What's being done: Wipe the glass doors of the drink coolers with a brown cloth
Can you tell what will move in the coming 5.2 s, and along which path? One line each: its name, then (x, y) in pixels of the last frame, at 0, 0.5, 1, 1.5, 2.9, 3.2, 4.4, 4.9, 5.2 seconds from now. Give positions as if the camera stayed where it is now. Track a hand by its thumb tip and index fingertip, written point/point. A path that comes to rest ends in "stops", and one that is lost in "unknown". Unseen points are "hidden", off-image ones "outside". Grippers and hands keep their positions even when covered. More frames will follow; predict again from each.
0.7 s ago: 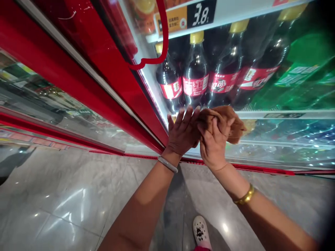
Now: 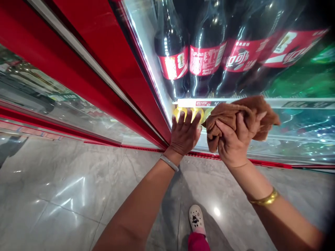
brown cloth: (241, 120) (245, 133) (290, 130) outside hidden hidden hidden hidden hidden
left hand: (197, 129)/(197, 112) (213, 130)/(209, 118) (257, 141)/(262, 128) (304, 140)/(321, 123) unknown
right hand: (211, 132)/(208, 125) (231, 141)/(220, 135) unknown

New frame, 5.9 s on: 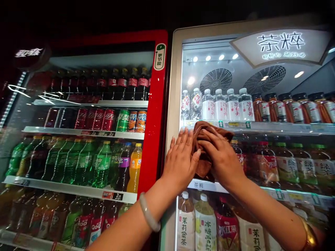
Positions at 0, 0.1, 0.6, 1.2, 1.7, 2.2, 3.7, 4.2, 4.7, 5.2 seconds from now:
brown cloth: (208, 143) (207, 140) (212, 129) (253, 104) (280, 98) (292, 109) outside outside outside outside
left hand: (197, 150)/(192, 131) (197, 136)/(194, 120) (202, 113)/(199, 102) (231, 108)/(229, 95) (235, 114)/(236, 97) (239, 115)/(240, 98) (317, 113)/(312, 96) (334, 120)/(329, 100) outside outside
right hand: (201, 149)/(193, 140) (200, 142)/(190, 133) (208, 129)/(199, 120) (242, 114)/(235, 107) (258, 107)/(255, 103) (274, 115)/(272, 107) (322, 117)/(316, 112) (334, 121)/(332, 117) unknown

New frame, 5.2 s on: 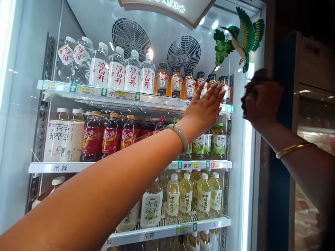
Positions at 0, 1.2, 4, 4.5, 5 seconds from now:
brown cloth: (258, 91) (244, 110) (207, 140) (197, 148) hidden
left hand: (215, 109)/(226, 91) (224, 121)/(228, 101) (182, 156)/(192, 136) (166, 157)/(178, 136) (143, 159)/(154, 138)
right hand: (246, 96)/(247, 95) (230, 126)/(232, 121) (193, 153)/(198, 147) (182, 157)/(186, 152) unknown

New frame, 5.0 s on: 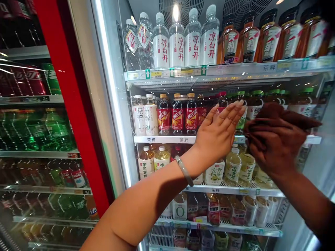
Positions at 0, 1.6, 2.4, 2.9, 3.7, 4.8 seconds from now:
brown cloth: hidden (206, 117) (216, 109) (211, 109) (206, 140) (174, 134)
left hand: (235, 128)/(245, 108) (198, 132)/(202, 118) (222, 124)/(223, 106) (215, 122)/(217, 106) (209, 147)/(215, 140) (175, 139)/(177, 129)

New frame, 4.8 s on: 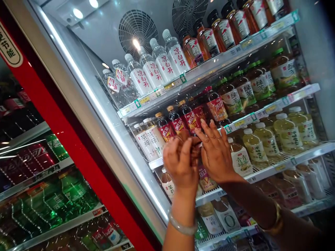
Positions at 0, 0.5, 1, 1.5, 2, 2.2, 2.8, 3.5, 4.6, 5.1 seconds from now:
brown cloth: (187, 145) (168, 152) (154, 166) (165, 175) (158, 189) (181, 197) (188, 184) (217, 172) (250, 168) (251, 166)
left hand: (190, 149)/(188, 140) (175, 154)/(167, 148) (161, 167)/(153, 162) (170, 177)/(164, 172) (163, 189)/(154, 184) (184, 198)/(179, 192) (192, 188)/(189, 183) (219, 176)/(216, 167) (256, 172)/(254, 166) (260, 173)/(262, 166)
right hand: (204, 145)/(196, 129) (201, 148)/(197, 132) (201, 153)/(194, 139) (191, 174)/(180, 162) (192, 182)/(179, 175) (189, 184)/(180, 177) (209, 176)/(202, 172) (237, 167)/(227, 161) (269, 157)/(255, 153) (264, 159)/(252, 152)

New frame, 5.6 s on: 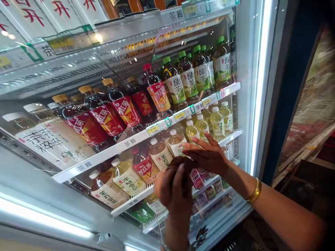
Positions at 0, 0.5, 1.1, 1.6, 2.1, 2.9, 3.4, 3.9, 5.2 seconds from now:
brown cloth: (179, 171) (188, 153) (195, 138) (229, 129) (244, 124) (237, 132) (250, 117) (255, 112) (269, 118)
left hand: (184, 174)/(183, 168) (188, 156)/(186, 150) (195, 142)/(195, 135) (241, 139)/(215, 124) (277, 159)/(236, 128) (227, 151)/(214, 133) (229, 149)/(223, 131) (241, 147)/(237, 130) (258, 128)/(257, 112)
right hand: (192, 153)/(182, 151) (204, 145)/(193, 145) (218, 130)/(212, 127) (242, 141)/(240, 121) (232, 132)/(233, 123) (224, 142)/(227, 138) (237, 129)/(241, 120) (242, 128)/(248, 116) (260, 127)/(259, 125)

